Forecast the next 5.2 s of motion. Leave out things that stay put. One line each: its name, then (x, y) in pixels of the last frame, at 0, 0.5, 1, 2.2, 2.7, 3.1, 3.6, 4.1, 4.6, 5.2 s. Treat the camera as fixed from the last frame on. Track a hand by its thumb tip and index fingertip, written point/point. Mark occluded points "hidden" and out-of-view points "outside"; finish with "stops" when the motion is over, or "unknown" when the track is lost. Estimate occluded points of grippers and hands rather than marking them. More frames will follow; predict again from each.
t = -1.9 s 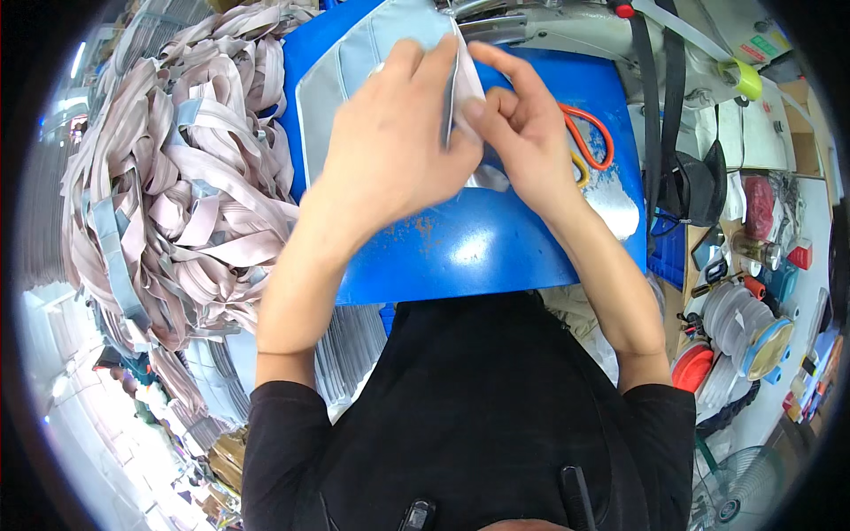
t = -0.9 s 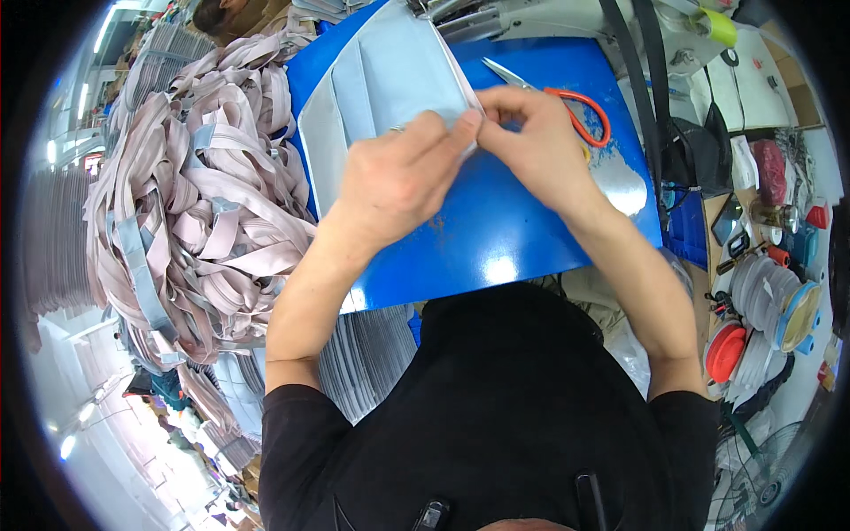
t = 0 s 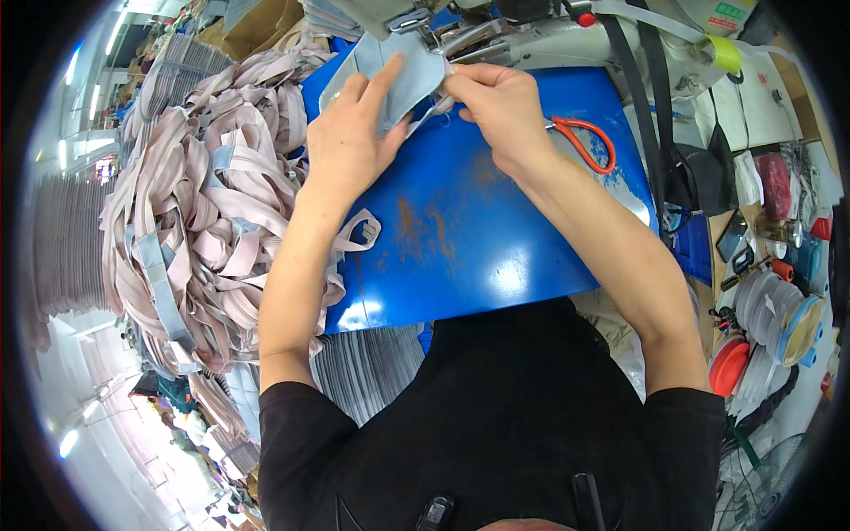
pink pouch with grey mesh lining: (396, 73) (376, 135) (359, 176) (446, 178) (437, 164) (434, 160) (400, 155) (392, 163) (362, 111) (373, 89)
left hand: (399, 110)/(409, 58) (374, 103)/(421, 72) (391, 91)/(419, 58) (434, 136)/(448, 92) (431, 116)/(445, 80) (351, 173)/(322, 152) (315, 178)/(300, 142) (304, 176)/(292, 139) (277, 110)/(268, 81) (311, 111)/(308, 100)
right hand: (446, 79)/(440, 78) (445, 90)/(443, 79) (440, 80)/(441, 80) (470, 112)/(451, 103) (462, 81)/(441, 81) (493, 60)/(475, 70) (584, 24)/(555, 41) (457, 100)/(437, 83) (471, 95)/(447, 79) unknown

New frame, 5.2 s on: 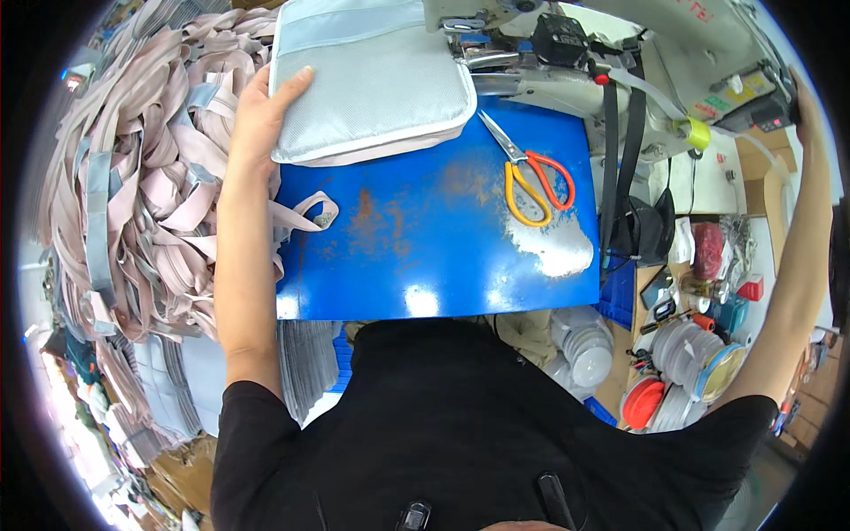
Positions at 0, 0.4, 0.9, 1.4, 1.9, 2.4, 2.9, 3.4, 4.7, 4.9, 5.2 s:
pink pouch with grey mesh lining: (369, 77) (333, 132) (340, 127) (321, 149) (412, 278) (405, 258) (403, 258) (366, 287) (370, 202) (374, 195) (373, 193)
scissors with red and yellow handles: (526, 167) (526, 167) (521, 182) (485, 151) (518, 172) (542, 186) stops
plain light blue fabric panel: hidden hidden hidden hidden hidden hidden (224, 393) (216, 421) (405, 283) (397, 275) (395, 273)
left hand: (306, 78)/(300, 69) (297, 160)/(281, 141) (301, 152)/(289, 139) (292, 154)/(275, 127) (359, 247)/(361, 212) (324, 197)/(321, 192) (209, 357)/(195, 349) (204, 403)/(179, 357) (328, 215)/(323, 217) (331, 198)/(325, 191) (321, 207)/(319, 202)
right hand: (787, 69)/(781, 69) (798, 108)/(792, 106) (527, 216)/(523, 165) (479, 173)/(503, 138) (515, 196)/(513, 174) (445, 177)/(456, 168) (442, 175)/(448, 157) (380, 272)/(373, 256) (416, 222)/(435, 216) (412, 203)/(423, 192) (425, 210)/(435, 201)

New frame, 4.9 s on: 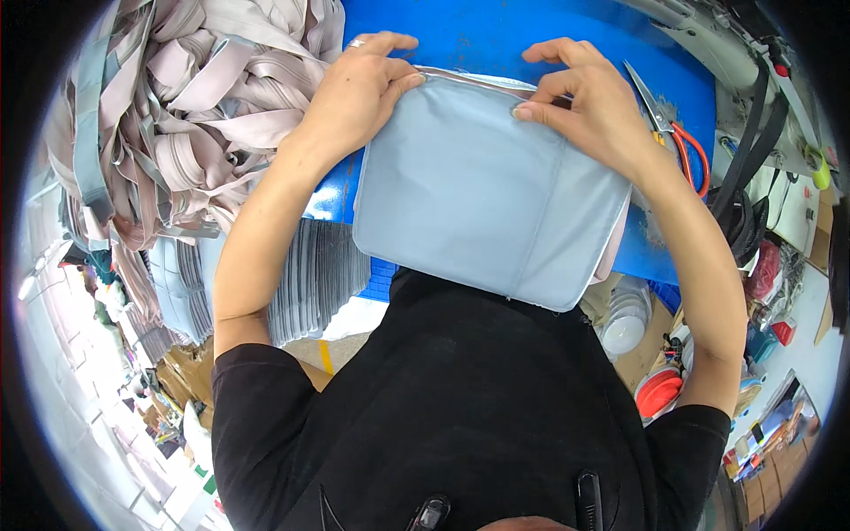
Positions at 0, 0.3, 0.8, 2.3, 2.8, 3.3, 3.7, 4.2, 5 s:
pink pouch with grey mesh lining: (478, 84) (484, 78) (501, 113) hidden hidden hidden hidden (594, 62) outside
plain light blue fabric panel: (485, 189) (489, 187) (487, 205) (512, 39) (517, 15) outside outside outside outside
left hand: (419, 76)/(410, 66) (408, 81)/(405, 76) (399, 111)/(389, 108) outside outside outside (600, 42)/outside (597, 31)/(612, 29) (582, 34)/outside
right hand: (527, 106)/(540, 97) (549, 119)/(560, 112) (581, 168)/(624, 167) (623, 15)/(602, 25) outside/(604, 1) outside outside (607, 37)/(596, 34) outside

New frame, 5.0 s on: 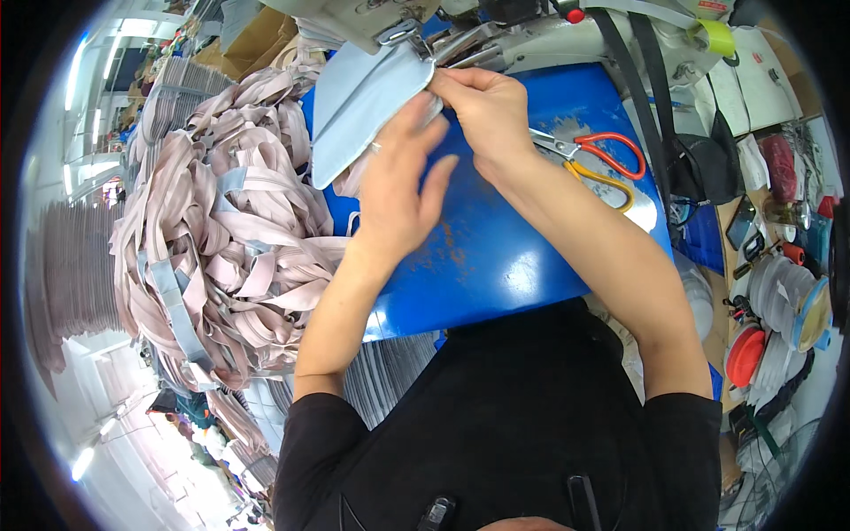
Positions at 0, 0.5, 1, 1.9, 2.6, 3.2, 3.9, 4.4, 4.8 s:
pink pouch with grey mesh lining: (353, 175) (395, 139) (380, 115) (380, 164) (425, 177) (446, 198) (431, 152) (421, 120) (397, 116)
plain light blue fabric panel: (365, 100) (325, 88) (334, 88) (359, 81) (312, 103) (345, 150) (372, 141) (366, 122) (351, 125)
left hand: (439, 149)/(429, 117) (357, 57)/(370, 55) (394, 165)/(398, 160) (331, 111)/(390, 66) (370, 133)/(411, 81) (440, 116)/(431, 77) (452, 163)/(461, 148) (441, 158)/(451, 128) (426, 159)/(440, 138)
right hand: (426, 74)/(428, 80) (428, 78)/(431, 83) (430, 84)/(433, 90) (435, 101)/(431, 89) (436, 94)/(432, 84) (442, 110)/(434, 93) (462, 137)/(450, 132) (430, 76)/(431, 79) (429, 98)/(437, 87)

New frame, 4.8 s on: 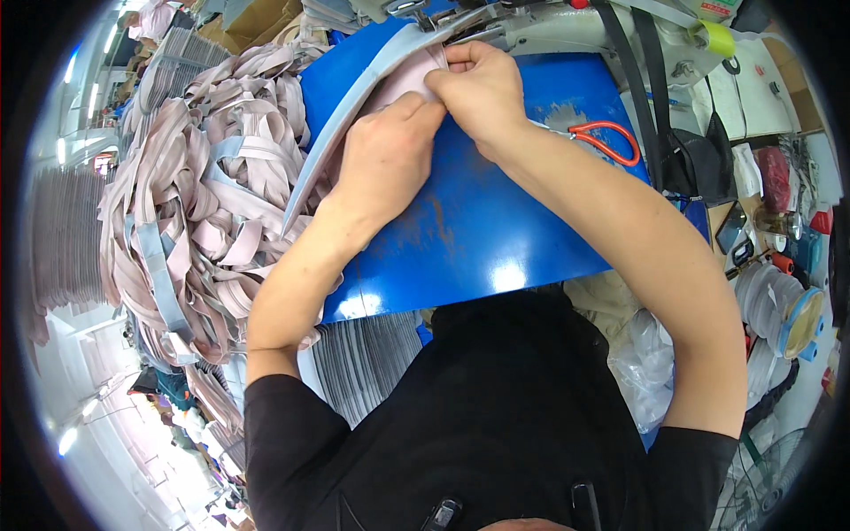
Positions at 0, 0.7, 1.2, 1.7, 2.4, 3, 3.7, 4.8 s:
pink pouch with grey mesh lining: (398, 86) (382, 146) (408, 169) hidden hidden hidden (374, 129) (459, 181)
plain light blue fabric panel: (352, 93) (377, 59) (344, 84) (414, 157) (400, 142) (334, 71) (376, 60) (346, 124)
left hand: (424, 129)/(440, 109) (348, 70)/(413, 47) (392, 86)/(419, 47) (455, 90)/(441, 67) (482, 192)/(502, 168) (424, 79)/(446, 56) (340, 95)/(408, 62) (443, 89)/(438, 68)
right hand: (432, 72)/(440, 63) (443, 78)/(434, 64) (440, 62)/(434, 56) (464, 111)/(457, 94) (502, 168)/(485, 155) (443, 66)/(436, 63) (446, 79)/(444, 62) (442, 69)/(438, 61)

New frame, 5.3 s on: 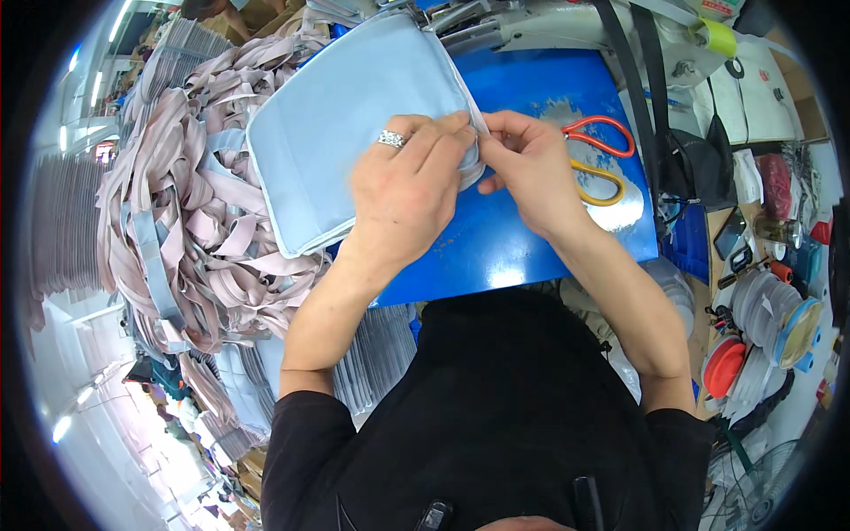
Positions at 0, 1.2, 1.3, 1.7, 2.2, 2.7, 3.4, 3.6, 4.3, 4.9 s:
pink pouch with grey mesh lining: hidden (399, 99) (393, 93) (387, 95) (385, 177) hidden hidden hidden hidden hidden
plain light blue fabric panel: (361, 130) (328, 64) (328, 58) (298, 85) (310, 141) (413, 152) (409, 153) (394, 145) (384, 144) (371, 125)
left hand: (444, 166)/(464, 134) (373, 87)/(423, 46) (365, 82)/(417, 50) (377, 71)/(416, 42) (401, 69)/(420, 41) (451, 65)/(438, 54) (328, 166)/(312, 145) (309, 151)/(295, 128) (293, 146)/(282, 124) (302, 160)/(288, 137)
right hand: (475, 140)/(462, 129) (414, 66)/(427, 51) (415, 74)/(428, 55) (432, 62)/(432, 56) (427, 52)/(429, 54) (453, 53)/(439, 60) (461, 79)/(439, 73) (449, 57)/(429, 57) (527, 33)/(510, 53) (476, 101)/(450, 82)

